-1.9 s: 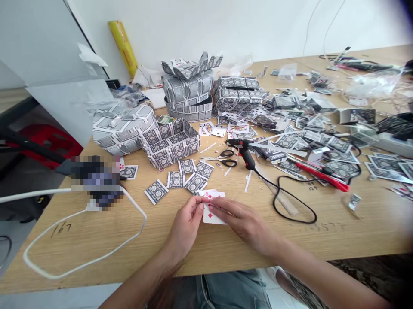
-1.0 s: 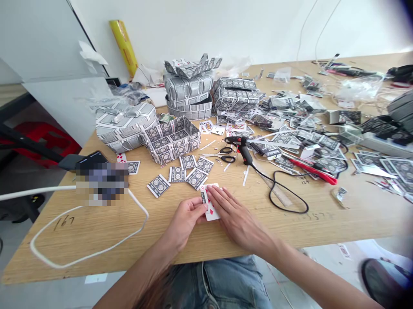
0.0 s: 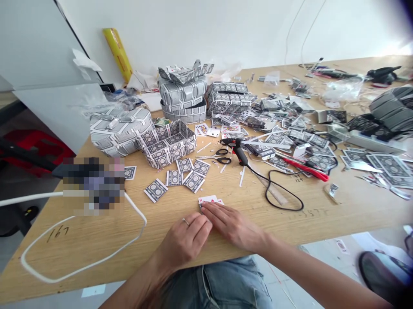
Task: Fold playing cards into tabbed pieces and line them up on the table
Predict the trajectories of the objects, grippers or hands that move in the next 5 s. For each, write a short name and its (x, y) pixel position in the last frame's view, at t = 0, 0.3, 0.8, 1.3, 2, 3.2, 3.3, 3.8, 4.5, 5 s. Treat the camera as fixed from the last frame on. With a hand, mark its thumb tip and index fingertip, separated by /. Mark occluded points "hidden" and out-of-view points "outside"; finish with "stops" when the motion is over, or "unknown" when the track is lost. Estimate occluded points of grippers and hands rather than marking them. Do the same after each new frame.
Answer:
pair of red diamond playing cards: (210, 205) (210, 207) (212, 213) (211, 212) (210, 208) (213, 200) (211, 198) (205, 193) (206, 195) (205, 196)
left hand: (206, 231)/(215, 225) (203, 231)/(209, 224) (204, 231)/(209, 227) (207, 230)/(208, 229) (204, 221)/(204, 225) (203, 209)/(200, 192) (203, 206)/(199, 189) (199, 201)/(196, 189) (206, 205)/(201, 194) (206, 207)/(202, 196)
right hand: (215, 225)/(203, 212) (214, 227)/(202, 215) (226, 231)/(219, 230) (225, 230)/(217, 230) (221, 219)/(219, 217) (217, 215)/(219, 188) (217, 212)/(219, 185) (212, 206)/(210, 190) (213, 207)/(216, 186) (219, 202)/(215, 190)

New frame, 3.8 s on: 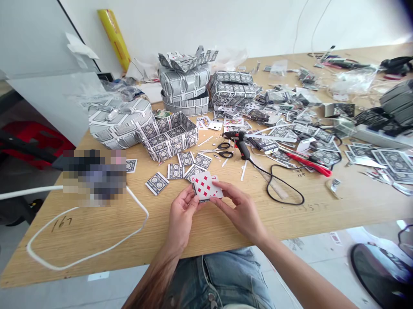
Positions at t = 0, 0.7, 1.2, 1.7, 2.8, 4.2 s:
pair of red diamond playing cards: (206, 186) (207, 189) (206, 190) (215, 205) (210, 201) (212, 198)
left hand: (200, 195)/(197, 182) (207, 198)/(202, 188) (207, 200)/(203, 189) (202, 204)/(196, 185) (201, 211)/(204, 212) (200, 201)/(206, 191)
right hand: (213, 199)/(212, 183) (214, 200)/(217, 179) (221, 196)/(216, 183) (232, 210)/(218, 206) (217, 212)/(213, 216) (215, 205)/(220, 197)

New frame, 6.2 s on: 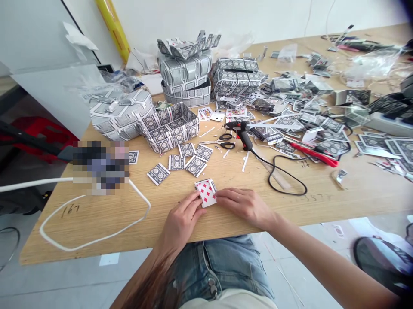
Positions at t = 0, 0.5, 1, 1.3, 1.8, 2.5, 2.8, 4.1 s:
left hand: (203, 208)/(204, 201) (204, 208)/(209, 201) (203, 208)/(206, 204) (202, 200)/(204, 202) (201, 198)/(194, 197) (204, 199)/(195, 193) (198, 186)/(202, 178) (176, 175)/(195, 173)
right hand: (226, 205)/(215, 203) (226, 204)/(218, 206) (221, 205)/(216, 203) (218, 201)/(215, 205) (217, 197)/(219, 191) (213, 190)/(211, 180) (212, 190)/(218, 184) (225, 191)/(220, 183)

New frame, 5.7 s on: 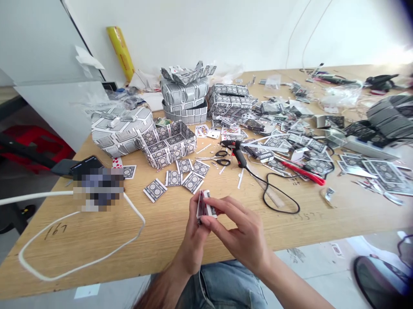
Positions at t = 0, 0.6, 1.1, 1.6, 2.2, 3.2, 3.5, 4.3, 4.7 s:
pair of red diamond playing cards: (206, 208) (211, 221) (218, 221) (213, 227) (212, 227) (212, 235) (210, 234) (214, 234) (216, 229)
left hand: (208, 217)/(203, 193) (209, 224)/(214, 201) unknown
right hand: (205, 219)/(203, 202) (214, 244)/(212, 204) (213, 240)/(213, 205) (214, 245)/(217, 212) (211, 246)/(216, 218) (228, 226)/(223, 224) (227, 221)/(217, 221) (226, 221)/(221, 220) (223, 226)/(220, 221)

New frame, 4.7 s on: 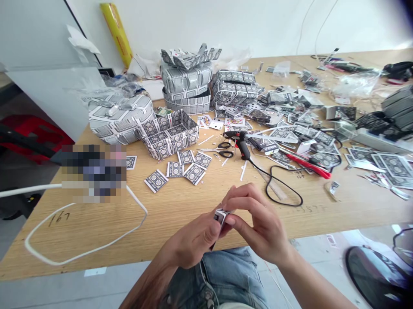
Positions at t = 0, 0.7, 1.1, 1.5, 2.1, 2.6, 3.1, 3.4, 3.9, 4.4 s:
pair of red diamond playing cards: (219, 220) (216, 220) (217, 216) (215, 213) (219, 210) (217, 212) (212, 206) (204, 200) (218, 208) (202, 196)
left hand: (220, 221)/(226, 239) (217, 222)/(233, 232) (217, 220)/(226, 227) (205, 201)/(216, 187) (214, 205)/(221, 193) (218, 212)/(225, 198) (203, 199)/(210, 190) (198, 195)/(200, 182) (214, 204)/(214, 193) (204, 198)/(204, 195)
right hand: (227, 217)/(224, 212) (224, 215)/(221, 212) (223, 212)/(215, 202) (221, 203)/(212, 200) (220, 199)/(212, 195) (219, 205)/(207, 195) (221, 213)/(219, 176) (214, 231)/(216, 180) (221, 220)/(211, 185) (219, 201)/(215, 192)

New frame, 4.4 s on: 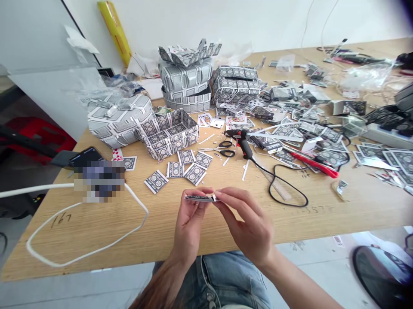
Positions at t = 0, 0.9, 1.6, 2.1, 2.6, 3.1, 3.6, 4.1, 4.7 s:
pair of red diamond playing cards: (201, 198) (198, 201) (199, 201) (199, 202) (201, 203) (204, 201) (201, 203) (204, 211) (205, 215)
left hand: (203, 200)/(203, 197) (190, 190)/(192, 191) (191, 190)/(192, 194) (193, 190)/(194, 195) (194, 186)/(200, 200) (191, 185)/(205, 189) (203, 202)/(208, 188) (207, 210)/(216, 197) (203, 213)/(215, 200)
right hand: (220, 203)/(215, 195) (216, 218)/(203, 209) (222, 210)/(209, 203) (212, 212)/(203, 207) (208, 204)/(210, 205) (209, 192)/(210, 192) (216, 210)/(208, 201) (223, 219)/(210, 216) (214, 222)/(215, 213)

